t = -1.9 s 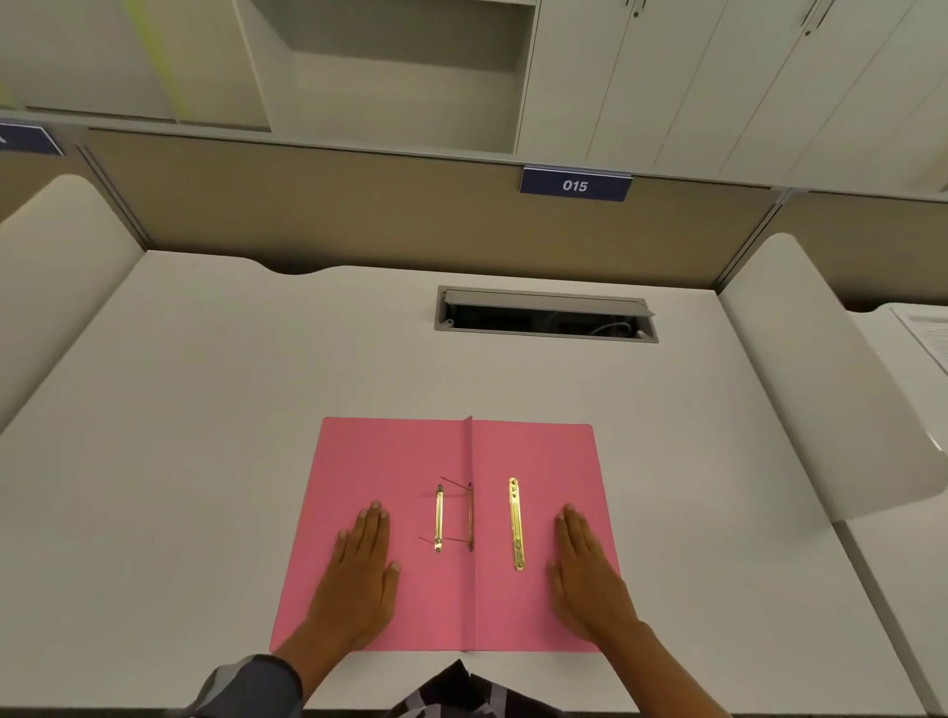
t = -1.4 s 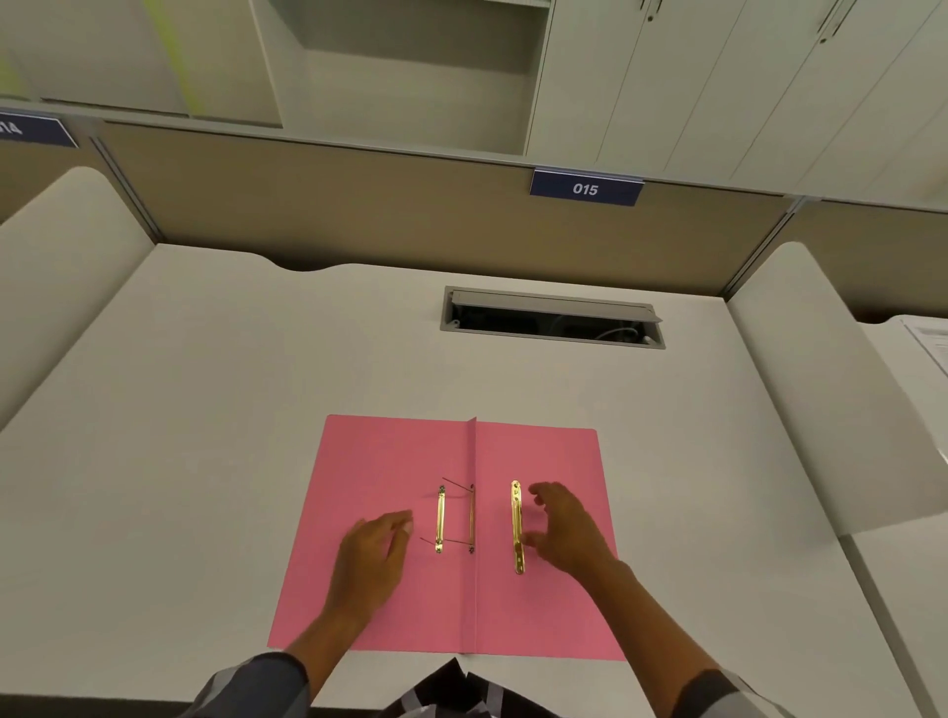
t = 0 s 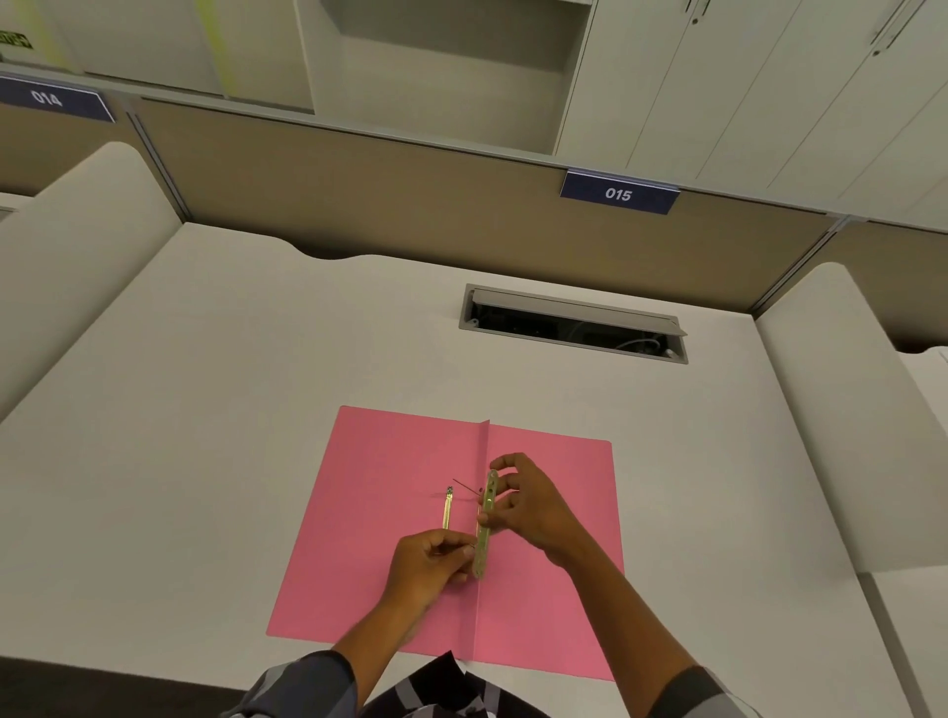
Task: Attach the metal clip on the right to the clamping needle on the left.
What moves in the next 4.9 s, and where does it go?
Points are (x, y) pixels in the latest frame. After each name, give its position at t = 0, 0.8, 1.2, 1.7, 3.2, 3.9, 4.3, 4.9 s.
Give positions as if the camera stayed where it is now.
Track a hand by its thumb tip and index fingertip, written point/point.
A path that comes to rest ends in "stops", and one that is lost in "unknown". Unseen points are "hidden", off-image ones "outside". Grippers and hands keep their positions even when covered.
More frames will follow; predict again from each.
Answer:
left hand: (469, 555)/(475, 544) (467, 557)/(475, 546) (442, 522)/(457, 515) (455, 505)/(468, 488) (467, 501)/(475, 485) (469, 499)/(477, 483) (441, 506)/(458, 488) (467, 562)/(477, 535)
right hand: (483, 523)/(492, 474) (475, 516)/(480, 468) (476, 514)/(473, 470) (469, 513)/(471, 469) (473, 507)/(474, 459) (473, 505)/(475, 461) (471, 507)/(476, 467) (475, 520)/(484, 468)

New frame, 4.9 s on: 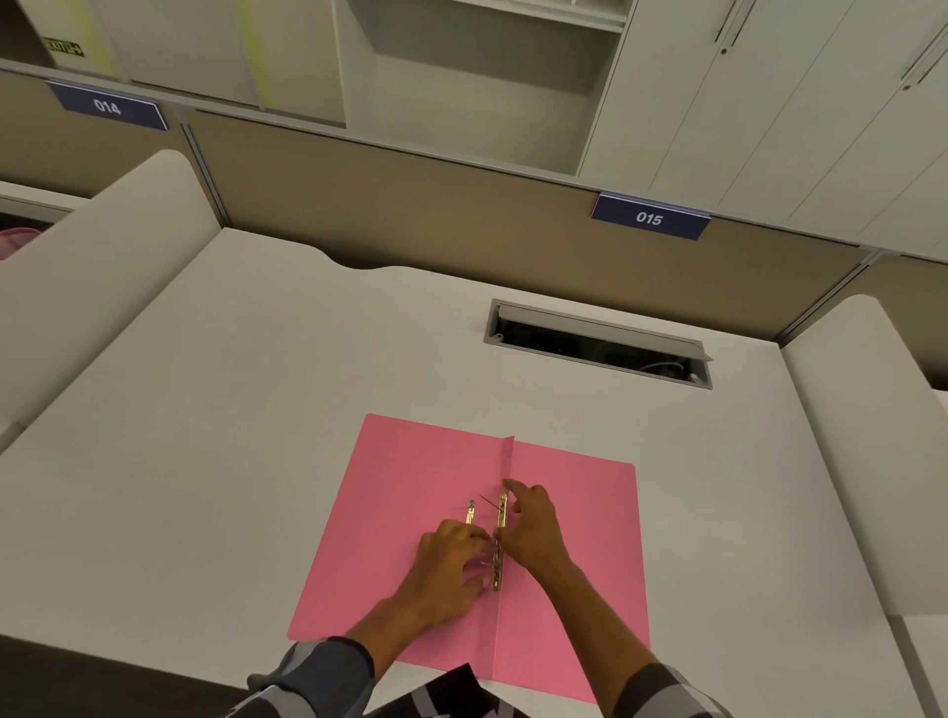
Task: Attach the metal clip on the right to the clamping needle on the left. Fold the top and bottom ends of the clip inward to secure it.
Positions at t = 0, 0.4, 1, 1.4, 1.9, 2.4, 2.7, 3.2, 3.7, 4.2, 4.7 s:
left hand: (489, 579)/(498, 551) (506, 597)/(508, 547) (506, 612)/(504, 549) (504, 611)/(503, 546) (499, 612)/(505, 540) (496, 611)/(501, 543) (495, 612)/(500, 543) (495, 609)/(500, 544) (495, 608)/(501, 542) (487, 611)/(503, 545) (467, 615)/(505, 545)
right hand: (497, 536)/(507, 484) (497, 535)/(530, 504) (506, 514)/(505, 500) (523, 506)/(520, 504) (517, 497)/(510, 494) (516, 500)/(512, 495) (515, 497)/(509, 493) (517, 492)/(507, 493) (512, 496)/(505, 490) (542, 533)/(526, 512) (519, 573)/(511, 573)

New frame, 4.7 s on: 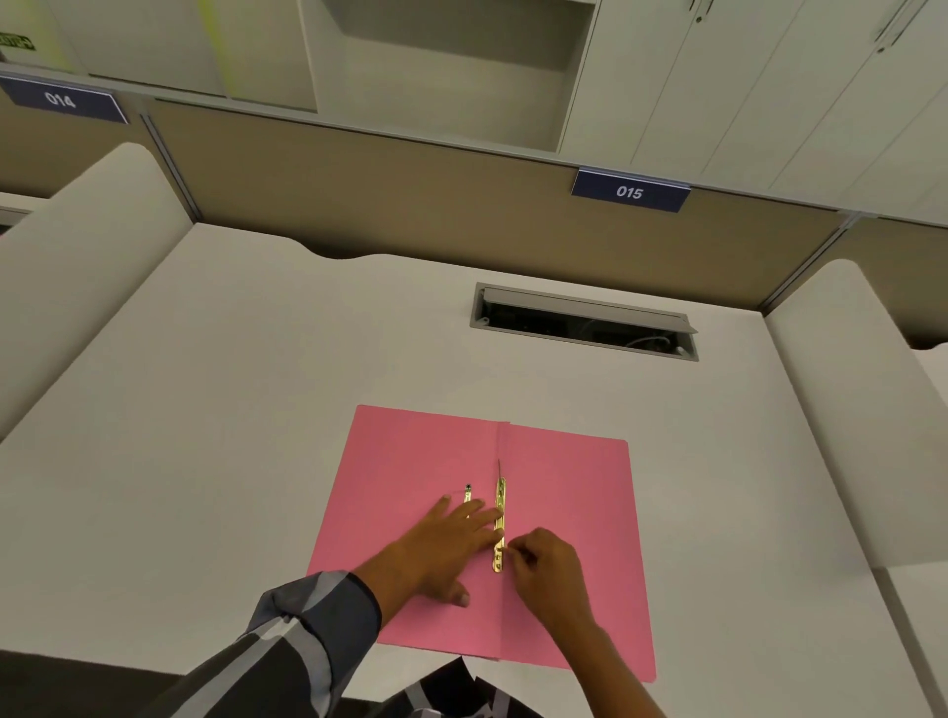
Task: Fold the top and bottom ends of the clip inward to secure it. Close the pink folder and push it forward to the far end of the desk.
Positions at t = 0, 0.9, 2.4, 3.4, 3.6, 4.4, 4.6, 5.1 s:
pink paper folder: (487, 533) (487, 533) (487, 533) (487, 533) (489, 532) (539, 538) (567, 540) (586, 543)
left hand: (467, 597)/(501, 526) (459, 599)/(500, 527) (462, 598)/(501, 522) (359, 476)/(327, 486) (350, 464)/(346, 478) (521, 476)/(527, 467) (545, 511)/(550, 502) (495, 524)/(494, 521)
right hand: (516, 552)/(508, 552) (501, 568)/(492, 578) (496, 580)/(493, 567) (495, 583)/(493, 564) (498, 581)/(495, 564) (539, 508)/(528, 487) (599, 499)/(567, 491) (699, 530)/(669, 523)

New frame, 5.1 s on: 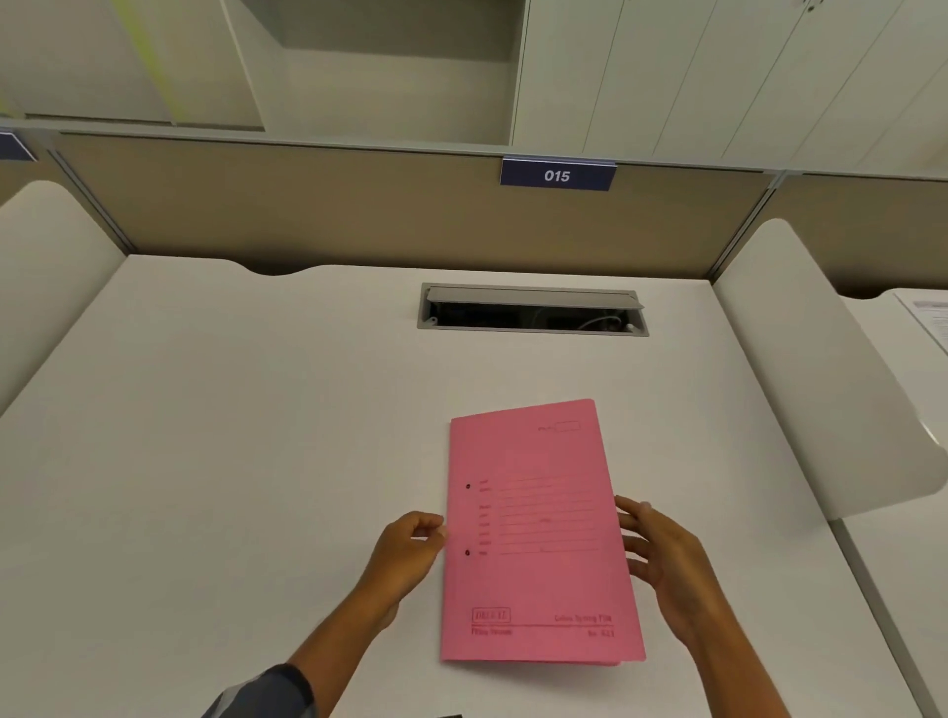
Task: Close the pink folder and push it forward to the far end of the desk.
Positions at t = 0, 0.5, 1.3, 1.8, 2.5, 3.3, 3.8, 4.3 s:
pink paper folder: (536, 533) (530, 532) (530, 532) (530, 531) (433, 412) (328, 330) (318, 322) (315, 323)
left hand: (441, 526)/(442, 523) (444, 536)/(437, 526) (458, 548)/(459, 533) (453, 543)/(469, 532) (350, 430)/(372, 415) (258, 333)/(265, 326) (256, 328)/(247, 314) (257, 332)/(248, 322)
right hand: (641, 505)/(613, 502) (607, 547)/(610, 538) (599, 563)/(609, 543) (614, 570)/(614, 548) (514, 454)/(509, 426) (380, 356)/(363, 342) (350, 340)/(356, 329) (343, 340)/(365, 332)

